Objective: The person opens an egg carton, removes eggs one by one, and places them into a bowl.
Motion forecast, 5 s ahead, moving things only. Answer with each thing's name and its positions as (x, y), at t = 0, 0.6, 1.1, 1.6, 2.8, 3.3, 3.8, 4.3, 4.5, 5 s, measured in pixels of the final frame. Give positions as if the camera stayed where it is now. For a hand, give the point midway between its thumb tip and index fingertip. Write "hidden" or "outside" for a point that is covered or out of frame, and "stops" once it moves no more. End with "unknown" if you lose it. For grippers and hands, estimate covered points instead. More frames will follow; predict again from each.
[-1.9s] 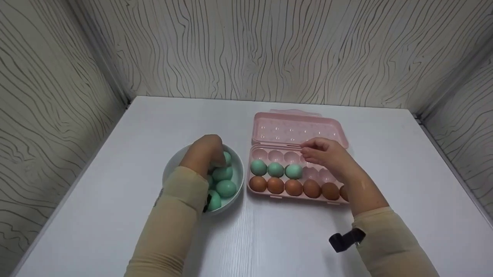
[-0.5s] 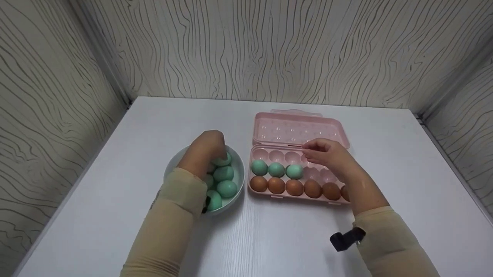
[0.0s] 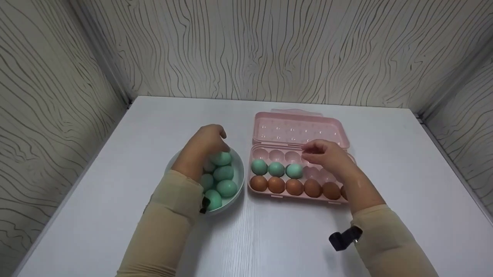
green egg: (294, 171) (294, 171) (294, 171) (293, 170) (285, 157) (279, 157) (274, 158) (259, 153) (246, 147) (222, 142)
left hand: (234, 149) (249, 149) (258, 154) (263, 160) (281, 164) (285, 165) (284, 167) (268, 162) (256, 156) (232, 150)
right hand: (307, 160) (300, 168) (295, 176) (295, 176) (289, 160) (284, 160) (282, 160) (289, 158) (293, 157) (302, 155)

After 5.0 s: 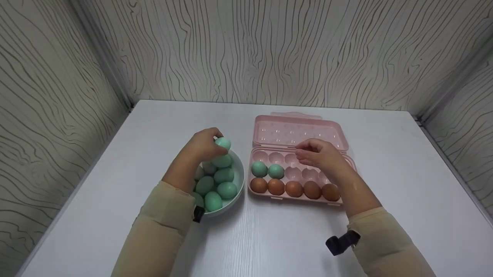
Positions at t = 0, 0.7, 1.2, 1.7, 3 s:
green egg: (222, 144) (208, 150) (207, 155) hidden hidden
left hand: (232, 152) (214, 159) (211, 165) (211, 166) (230, 146)
right hand: (301, 157) (306, 158) (306, 158) (305, 159) (351, 159)

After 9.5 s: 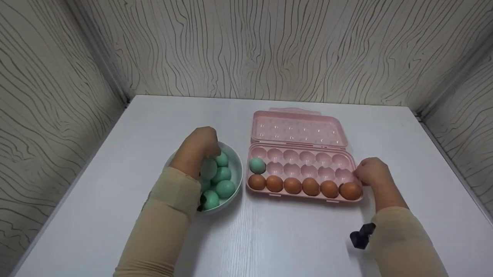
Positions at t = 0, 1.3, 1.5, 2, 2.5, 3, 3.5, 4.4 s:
green egg: (257, 165) (257, 165) (257, 165) hidden hidden hidden (251, 150) (198, 149)
left hand: (223, 156) (265, 163) (267, 169) (270, 169) (267, 170) (271, 170) (257, 157) (205, 152)

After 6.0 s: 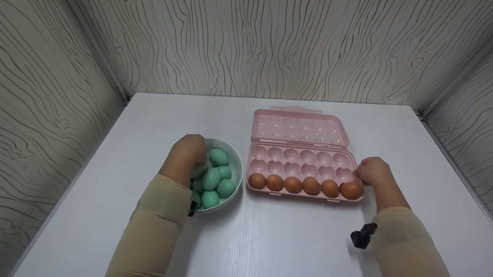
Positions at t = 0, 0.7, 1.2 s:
left hand: (206, 162) (216, 151) (236, 146)

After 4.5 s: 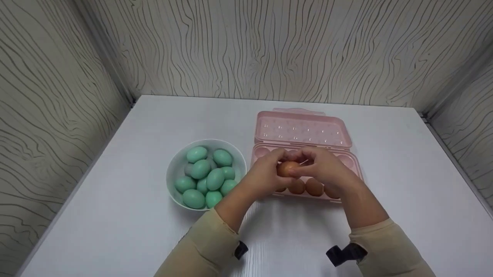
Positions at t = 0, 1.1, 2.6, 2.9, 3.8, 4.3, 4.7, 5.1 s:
brown egg: (289, 169) (232, 158) hidden hidden hidden (180, 167) stops
left hand: (301, 177) (242, 167) (196, 166) (195, 166) (216, 156) (244, 154) (259, 161) (267, 164)
right hand: (293, 173) (301, 170) (305, 169) (306, 169) (319, 170) (330, 180) (332, 190) (333, 194)

